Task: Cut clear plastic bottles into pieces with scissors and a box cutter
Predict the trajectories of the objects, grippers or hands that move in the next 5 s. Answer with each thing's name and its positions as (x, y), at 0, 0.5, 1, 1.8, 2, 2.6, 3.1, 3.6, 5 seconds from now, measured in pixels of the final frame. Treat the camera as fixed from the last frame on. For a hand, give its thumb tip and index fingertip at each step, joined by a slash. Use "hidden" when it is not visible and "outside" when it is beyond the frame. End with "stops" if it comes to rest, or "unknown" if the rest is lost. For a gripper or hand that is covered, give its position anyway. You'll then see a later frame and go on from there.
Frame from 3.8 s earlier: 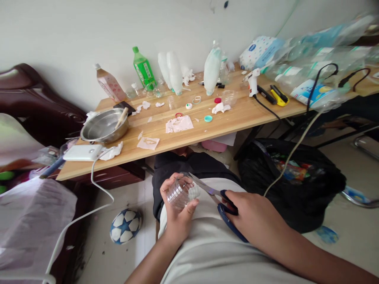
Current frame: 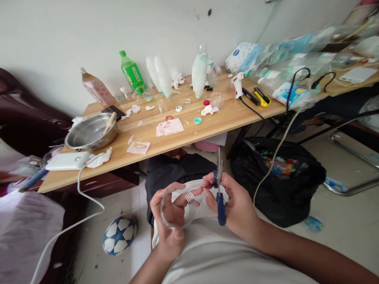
blue-handled scissors: (219, 185) (212, 188) (210, 185) (201, 202) (197, 203) (197, 204) (196, 204) (198, 202) (201, 204)
clear ribbed plastic bottle section: (178, 207) (181, 210) (174, 201) (165, 189) (161, 193) (164, 194) (166, 192) (166, 191) (168, 193)
left hand: (176, 234)/(164, 193) (186, 236)/(165, 195) unknown
right hand: (205, 190)/(206, 183) (208, 198)/(205, 187) (207, 195)/(205, 185) (213, 222)/(204, 208) (208, 221)/(206, 215) (205, 218)/(210, 219) (206, 217)/(212, 219) (207, 213)/(209, 214) (212, 218)/(211, 216)

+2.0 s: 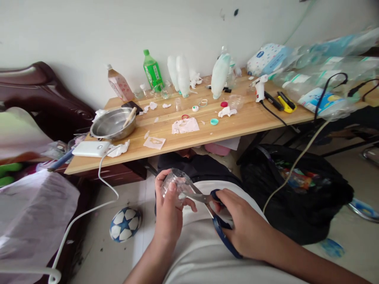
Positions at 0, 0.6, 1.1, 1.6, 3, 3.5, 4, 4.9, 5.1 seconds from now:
left hand: (172, 180)/(170, 173) (177, 179)/(174, 176) (177, 177)/(176, 176) (177, 178)/(175, 177) (175, 186)/(177, 180) (180, 188)/(176, 180) (182, 188)/(174, 179) (187, 191)/(174, 181) (188, 191)/(175, 180)
right hand: (220, 221)/(219, 214) (217, 217)/(223, 220) (218, 217)/(225, 220) (218, 214)/(220, 214) (224, 219)/(222, 217) (225, 223)/(223, 219) (225, 220)/(225, 220) (225, 221)/(224, 221) (227, 222)/(227, 221)

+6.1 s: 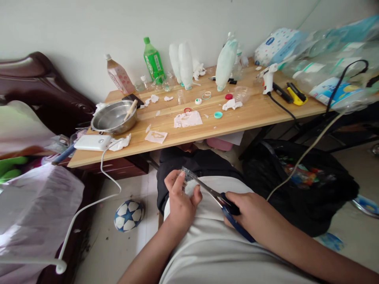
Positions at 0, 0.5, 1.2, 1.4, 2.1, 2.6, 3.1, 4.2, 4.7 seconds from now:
left hand: (195, 185)/(183, 173) (181, 177)/(177, 166) (190, 178)/(180, 171) (189, 180)/(178, 171) (187, 181)/(179, 172) (197, 183)/(180, 168) (195, 185)/(179, 171) (194, 188)/(179, 172) (191, 189)/(178, 173)
right hand: (230, 215)/(232, 214) (230, 210)/(231, 211) (227, 213)/(227, 210) (228, 213)/(227, 211) (229, 210)/(231, 213) (229, 211)/(225, 207) (227, 213)/(226, 212) (225, 214)/(224, 213) (227, 210)/(229, 212)

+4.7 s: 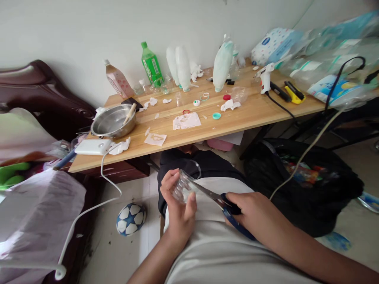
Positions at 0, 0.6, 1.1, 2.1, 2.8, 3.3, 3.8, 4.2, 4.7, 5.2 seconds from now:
blue-handled scissors: (218, 200) (212, 198) (213, 201) (212, 195) (214, 190) (215, 194) (215, 199) stops
clear ribbed plastic bottle section: (184, 187) (178, 183) (180, 179) (170, 183) (175, 186) (179, 185) (182, 185) stops
left hand: (191, 192)/(178, 176) (169, 186)/(174, 173) (177, 182)/(169, 170) (165, 181)/(166, 168) (169, 183)/(174, 175) (169, 180)/(176, 174) (182, 185)/(178, 175) (191, 187)/(179, 172) stops
right hand: (228, 212)/(230, 214) (229, 214)/(222, 209) (223, 216)/(221, 213) (215, 213)/(214, 204) (216, 199)/(218, 197) (219, 208)/(219, 206) (218, 212)/(220, 212) (216, 213)/(220, 215) stops

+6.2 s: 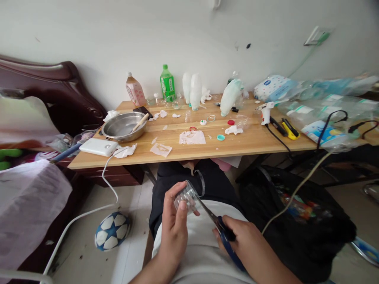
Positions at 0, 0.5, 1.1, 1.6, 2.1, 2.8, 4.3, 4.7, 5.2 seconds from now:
left hand: (182, 199)/(183, 187) (194, 200)/(183, 180) (194, 206)/(187, 185) (195, 205)/(187, 185) (196, 204)/(187, 184) (199, 205)/(189, 186) (199, 208)/(193, 190) (199, 207)/(192, 189) (190, 198)/(185, 182)
right hand: (218, 233)/(220, 238) (223, 240)/(220, 234) (222, 236)/(218, 232) (223, 236)/(220, 234) (224, 235)/(222, 237) (223, 232)/(221, 232) (221, 231)/(223, 235) stops

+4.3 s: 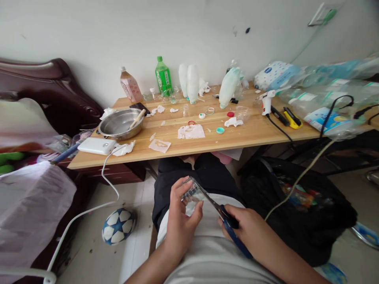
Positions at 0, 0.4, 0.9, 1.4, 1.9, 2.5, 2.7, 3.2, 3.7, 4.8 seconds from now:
left hand: (199, 202)/(192, 185) (199, 202)/(191, 184) (190, 193)/(184, 177) (201, 200)/(189, 181) (202, 200)/(193, 181) (192, 194)/(187, 180) (193, 193)/(187, 180) (191, 193)/(185, 180) (189, 195)/(183, 179) (200, 198)/(191, 180)

